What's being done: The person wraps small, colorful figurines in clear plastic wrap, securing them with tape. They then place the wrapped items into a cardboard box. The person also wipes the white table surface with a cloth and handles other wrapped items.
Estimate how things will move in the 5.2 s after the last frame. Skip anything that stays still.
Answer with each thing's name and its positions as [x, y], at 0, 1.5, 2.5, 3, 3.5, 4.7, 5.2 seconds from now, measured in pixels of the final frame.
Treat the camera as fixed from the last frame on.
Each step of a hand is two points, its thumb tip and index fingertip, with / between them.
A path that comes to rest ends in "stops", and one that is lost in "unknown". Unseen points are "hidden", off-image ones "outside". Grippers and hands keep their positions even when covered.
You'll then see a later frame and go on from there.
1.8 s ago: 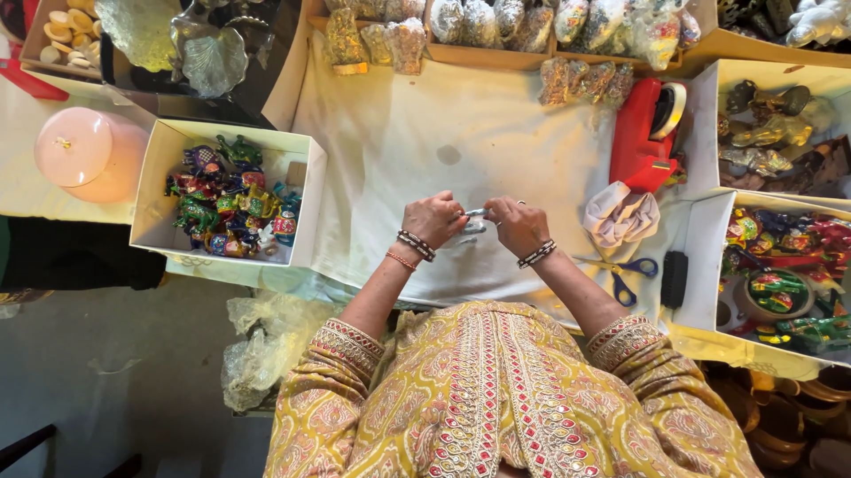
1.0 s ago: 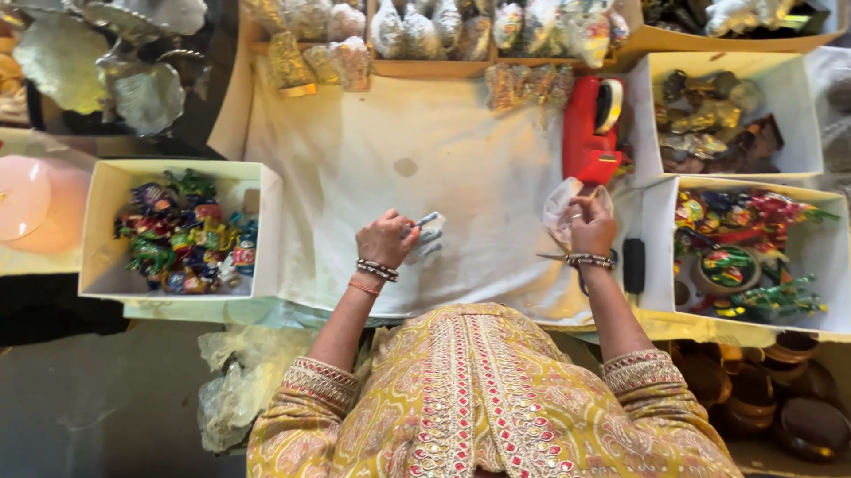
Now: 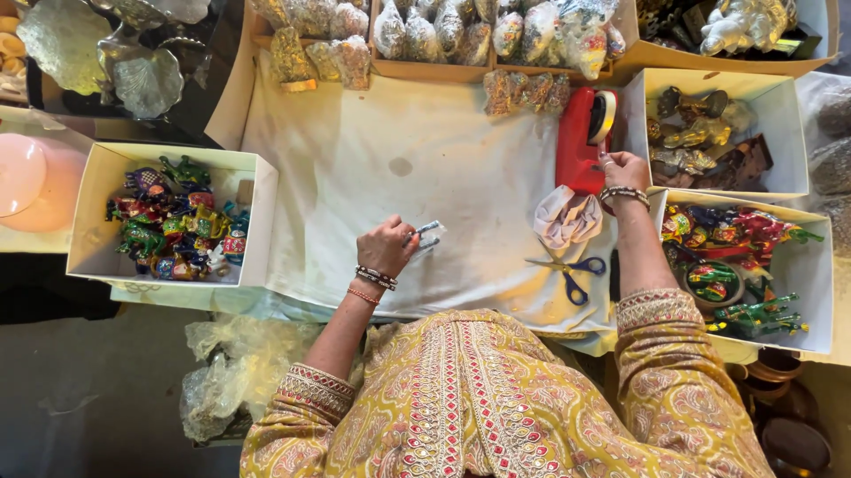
right hand: [602, 153]/[603, 160] [435, 224]/[436, 224] [423, 223]/[439, 215] [427, 227]/[417, 221] [425, 224]/[419, 219] [440, 235]/[431, 219] [450, 230]/[445, 223]

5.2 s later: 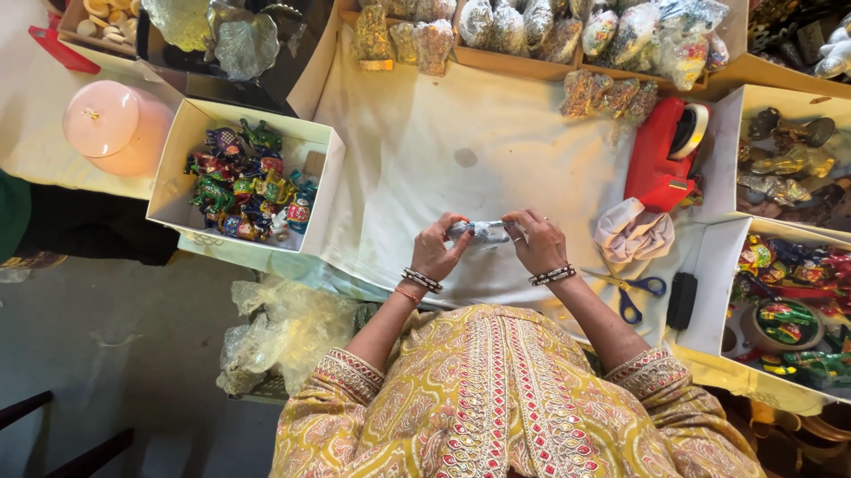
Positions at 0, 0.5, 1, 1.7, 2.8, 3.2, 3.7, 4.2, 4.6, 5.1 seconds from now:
colorful animal figurine in clear plastic wrap: [484, 232] [488, 241] [488, 242] [498, 237] [517, 234] [513, 237] [518, 238] [513, 241] [512, 242] [499, 248]
left hand: [471, 233]/[465, 221] [476, 240]/[476, 228] [484, 238]/[476, 219] [486, 243]/[499, 209] [509, 231]/[518, 224] [511, 223]/[529, 214] [526, 238]/[526, 228] [515, 231]/[523, 209] [512, 232]/[514, 228] [501, 229]/[502, 224]
right hand: [510, 229]/[506, 221] [495, 240]/[492, 233] [499, 242]/[496, 234] [503, 236]/[503, 205] [525, 227]/[536, 214] [524, 235]/[530, 227] [526, 243]/[532, 235] [526, 242]/[526, 233] [535, 235]/[536, 225] [688, 175]/[693, 178]

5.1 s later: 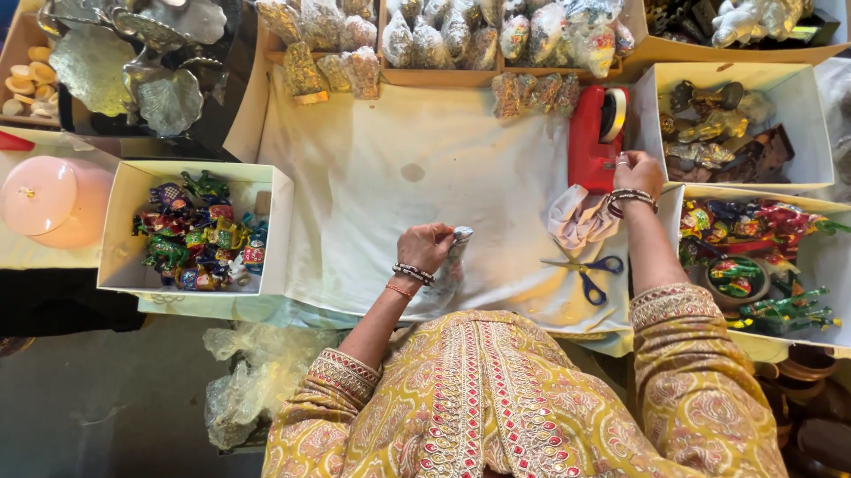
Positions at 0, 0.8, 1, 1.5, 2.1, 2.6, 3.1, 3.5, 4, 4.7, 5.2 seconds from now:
colorful animal figurine in clear plastic wrap: [455, 252] [453, 254] [454, 255] [455, 257] [455, 255] [459, 259] [462, 260] [461, 265] [453, 262] [412, 202] [422, 200]
left hand: [453, 234]/[453, 230] [451, 234]/[451, 230] [452, 235]/[453, 231] [453, 236]/[453, 233] [453, 240]/[453, 236] [457, 249]/[451, 221] [460, 252]/[460, 243] [454, 255]/[456, 248] [445, 255]/[448, 247] [382, 204]/[372, 197] [414, 191]/[409, 165]
right hand: [620, 153]/[626, 156] [624, 154]/[627, 159] [616, 170]/[617, 173] [615, 174]/[618, 180] [584, 191]/[587, 187] [461, 235]/[467, 239] [464, 245]/[471, 248] [463, 256]/[476, 261] [459, 264]/[466, 245] [488, 240]/[488, 236] [493, 245]/[491, 244]

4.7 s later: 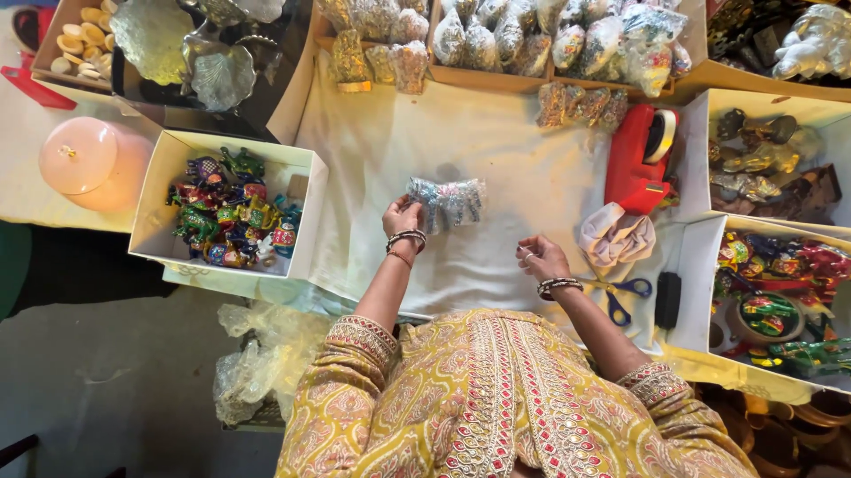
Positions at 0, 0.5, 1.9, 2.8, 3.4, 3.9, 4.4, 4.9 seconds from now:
colorful animal figurine in clear plastic wrap: [447, 202] [459, 201] [479, 224] [495, 211] [497, 212] [439, 184] [433, 202] [435, 201]
left hand: [417, 201]/[408, 193] [452, 192]/[450, 165] [477, 237]/[477, 213] [492, 207]/[493, 201] [493, 215]/[494, 205] [409, 185]/[409, 185] [403, 203]/[401, 206] [406, 204]/[405, 208]
right hand: [521, 248]/[521, 244] [524, 253]/[522, 253] [489, 238]/[489, 224] [499, 215]/[503, 209] [501, 215]/[506, 205] [531, 254]/[539, 232] [530, 262]/[534, 234] [535, 263]/[537, 235]

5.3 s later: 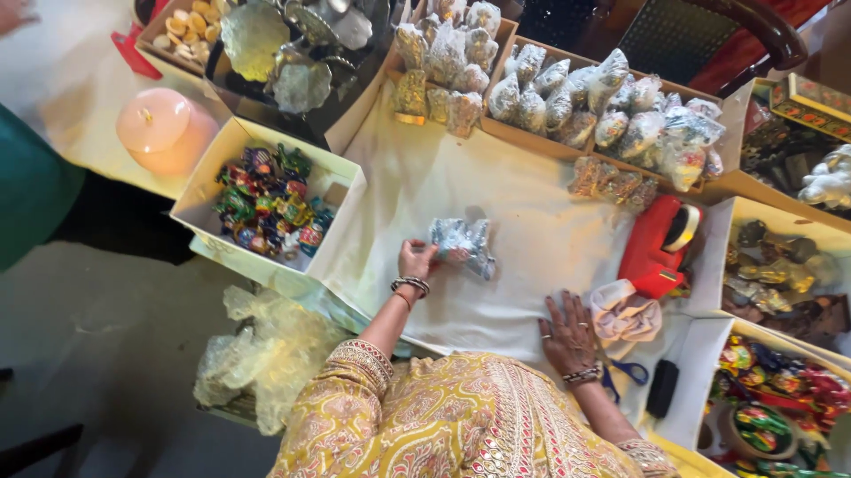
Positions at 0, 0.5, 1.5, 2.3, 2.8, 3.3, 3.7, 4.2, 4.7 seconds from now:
colorful animal figurine in clear plastic wrap: [461, 244] [447, 236] [444, 229] [464, 203] [463, 177] [462, 177] [427, 138] [400, 119] [424, 159]
left hand: [435, 244]/[423, 242] [421, 241]/[408, 235] [408, 254]/[413, 237] [440, 195]/[440, 185] [436, 165]/[436, 168] [432, 177]/[431, 175] [403, 115]/[409, 111] [375, 91]/[386, 85] [402, 141]/[415, 135]
right hand: [541, 321]/[549, 296] [530, 309]/[538, 286] [526, 304]/[536, 283] [526, 305]/[538, 284] [528, 309]/[538, 287] [527, 307]/[535, 285] [523, 310]/[532, 287] [524, 309]/[534, 286] [439, 239]/[458, 213]

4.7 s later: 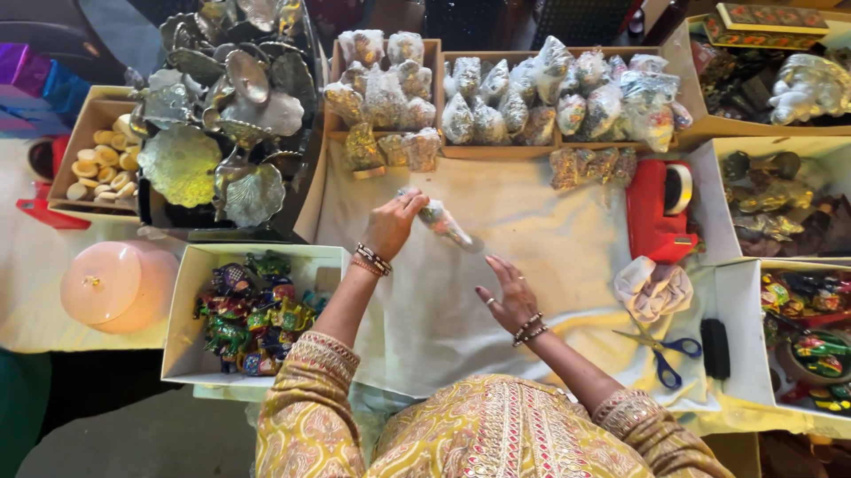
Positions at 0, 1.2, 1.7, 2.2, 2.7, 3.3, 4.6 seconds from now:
colorful animal figurine in clear plastic wrap: [440, 219] [532, 174] [532, 171] [534, 160] [600, 87] [586, 51] [591, 72]
left hand: [413, 209]/[424, 200] [521, 155]/[529, 149] [519, 156]/[514, 144] [470, 232]/[466, 205] [475, 218]/[470, 198] stops
right hand: [480, 288]/[490, 257] [536, 199]/[547, 193] [535, 193]/[547, 187] [532, 188]/[545, 175] [607, 111]/[622, 102] [601, 50]/[614, 41] [596, 94]/[619, 81]

